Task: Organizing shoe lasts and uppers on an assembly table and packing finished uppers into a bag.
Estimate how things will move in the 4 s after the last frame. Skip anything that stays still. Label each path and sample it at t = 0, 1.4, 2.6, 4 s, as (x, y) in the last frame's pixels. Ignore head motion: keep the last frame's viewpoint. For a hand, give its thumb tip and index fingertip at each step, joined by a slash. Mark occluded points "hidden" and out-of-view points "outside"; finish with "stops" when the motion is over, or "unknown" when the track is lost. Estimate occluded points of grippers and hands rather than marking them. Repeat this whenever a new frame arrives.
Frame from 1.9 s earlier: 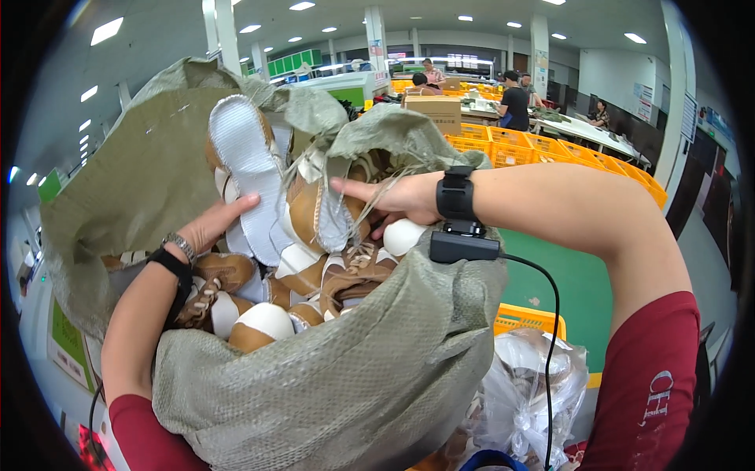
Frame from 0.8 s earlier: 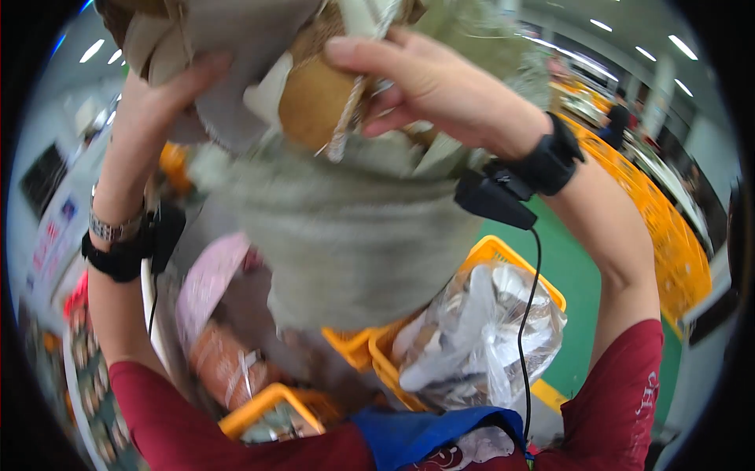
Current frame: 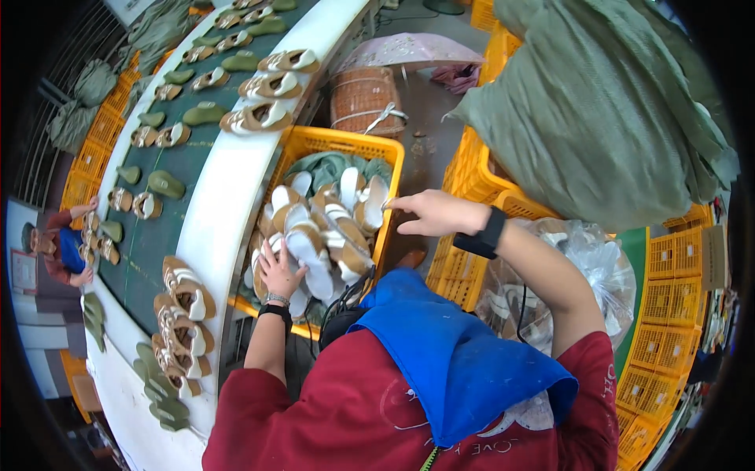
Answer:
bunch of brown and white shoe uppers: hidden (676, 85) (653, 85) (657, 92)
left hand: (306, 272)/(279, 242) (650, 56)/(633, 45) (582, 4)/outside (603, 24)/(608, 38)
right hand: (403, 232)/(395, 208) (704, 129)/(696, 151) (678, 177)/(685, 175) (685, 155)/(682, 156)

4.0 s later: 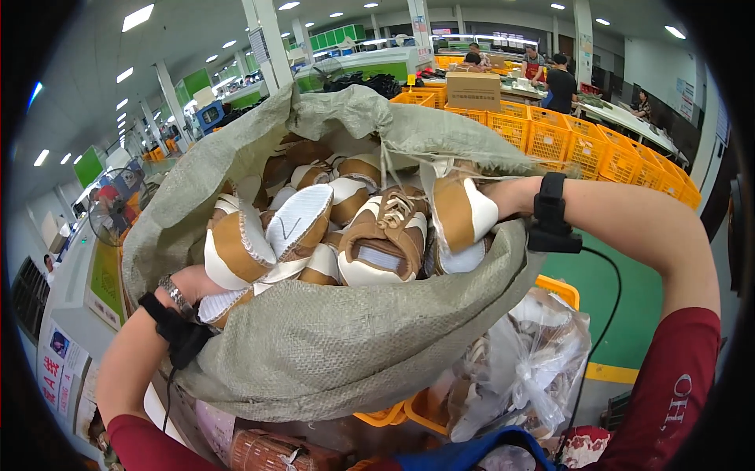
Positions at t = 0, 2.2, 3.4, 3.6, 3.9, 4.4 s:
bunch of brown and white shoe uppers: (354, 235) outside outside stops
left hand: (251, 270)/(268, 260) outside outside unknown
right hand: (446, 237)/(439, 228) outside outside outside outside outside

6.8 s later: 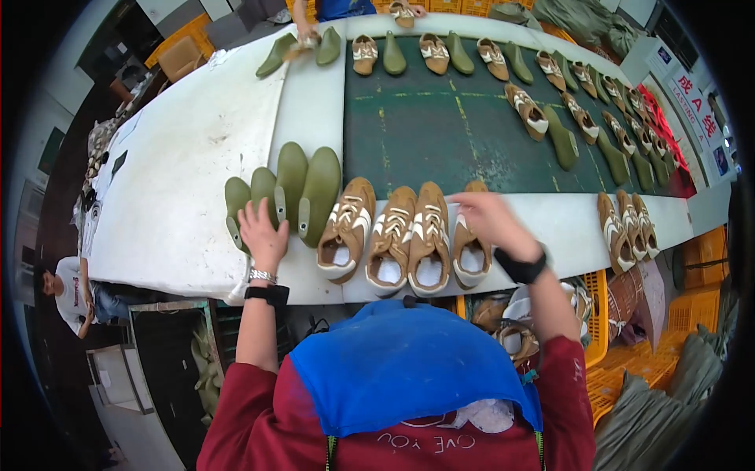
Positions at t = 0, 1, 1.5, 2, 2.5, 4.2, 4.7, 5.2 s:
green shoe last: (319, 194) (385, 131) (498, 136) (514, 144) stops
green shoe last: (290, 186) (345, 123) (410, 123) (425, 129) stops
brown and white shoe upper: (472, 241) (472, 241) (472, 241) (472, 241) (491, 206) (480, 109) stops
brown and white shoe upper: (429, 238) (429, 238) (429, 238) (429, 238) (430, 220) (385, 108) stops
left hand: (284, 225)/(267, 202) (333, 127)/(330, 124) (410, 147)/(395, 124) (364, 231)/(371, 214) (412, 278)/(422, 260) unknown
right hand: (463, 212)/(452, 201) (409, 135)/(405, 131) (506, 173)/(502, 154) (499, 242)/(498, 238) (482, 254)/(487, 239) unknown

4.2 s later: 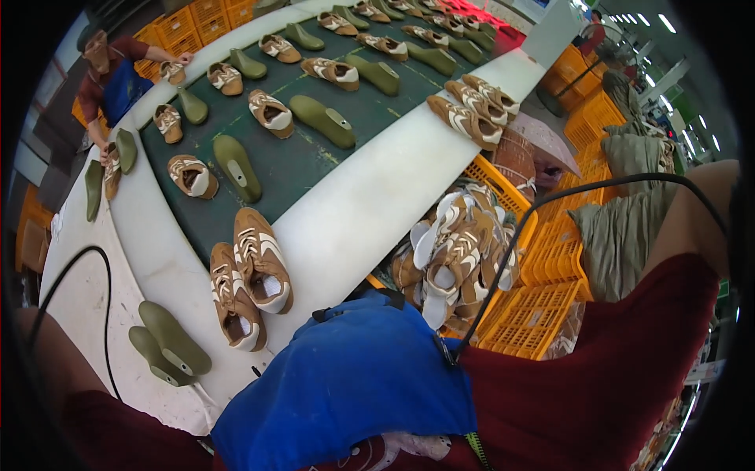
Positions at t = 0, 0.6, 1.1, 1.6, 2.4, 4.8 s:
brown and white shoe upper: (262, 259) (262, 259) (262, 259) (262, 259) (346, 198) (266, 276)

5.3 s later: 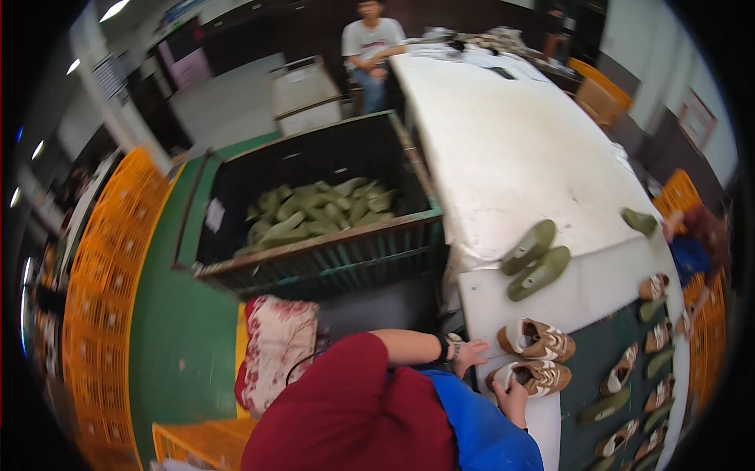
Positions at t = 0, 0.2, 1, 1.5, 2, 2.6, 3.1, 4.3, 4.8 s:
green shoe last: (539, 273) (539, 273) (539, 273) (554, 293) (609, 326) (603, 373) stops
green shoe last: (528, 247) (528, 247) (535, 245) (543, 268) (538, 270) (528, 268) (551, 292) stops
brown and white shoe upper: hidden hidden hidden hidden hidden hidden outside (521, 431) (526, 439)
left hand: (455, 382)/(486, 361) (472, 354)/(491, 346) (530, 258)/(537, 258) (529, 277)/(533, 280) (526, 274)/(531, 276) (526, 262)/(530, 266) (568, 365)/(583, 375) (508, 435)/(503, 423) (512, 440)/(518, 431)
right hand: (494, 383)/(502, 384) (490, 389)/(499, 390) (497, 346)/(505, 345) (513, 291)/(526, 288) (604, 329)/(607, 331) (552, 456)/(560, 463) outside outside outside

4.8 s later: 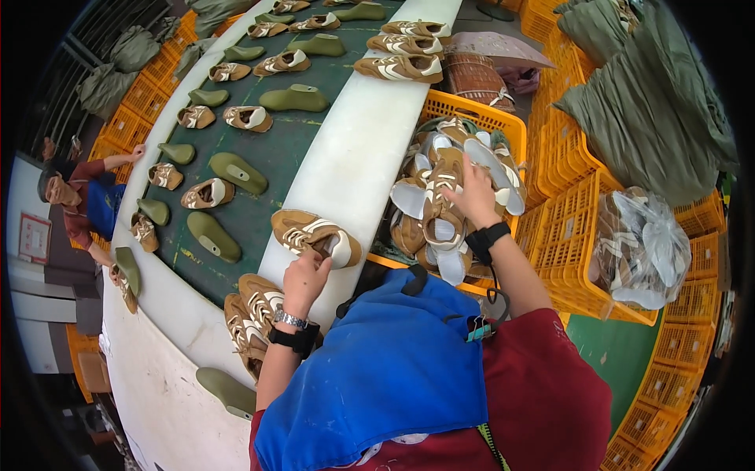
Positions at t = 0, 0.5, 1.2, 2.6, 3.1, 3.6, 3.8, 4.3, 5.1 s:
brown and white shoe upper: (445, 198) (342, 229) (294, 253) (260, 268) (262, 285) (237, 269) (238, 289) (268, 281) (229, 325)
brown and white shoe upper: hidden hidden hidden (464, 203) (392, 96) (279, 274) (262, 284) (260, 303) (259, 335)
left hand: (329, 261)/(318, 264) (337, 252)/(331, 224) (284, 265)/(282, 251) (238, 271)/(240, 258) (246, 293)/(237, 280) (270, 295)/(257, 276) (237, 294)/(240, 285) (258, 327)/(261, 301) (220, 343)/(226, 323)
right hand: (447, 191)/(467, 153) (385, 255)/(372, 222) (367, 198)/(369, 197) (467, 228)/(469, 214) (438, 99)/(425, 96) (320, 336)/(316, 330) (298, 319)/(295, 312) (319, 355)/(315, 353) (388, 221)/(386, 205)

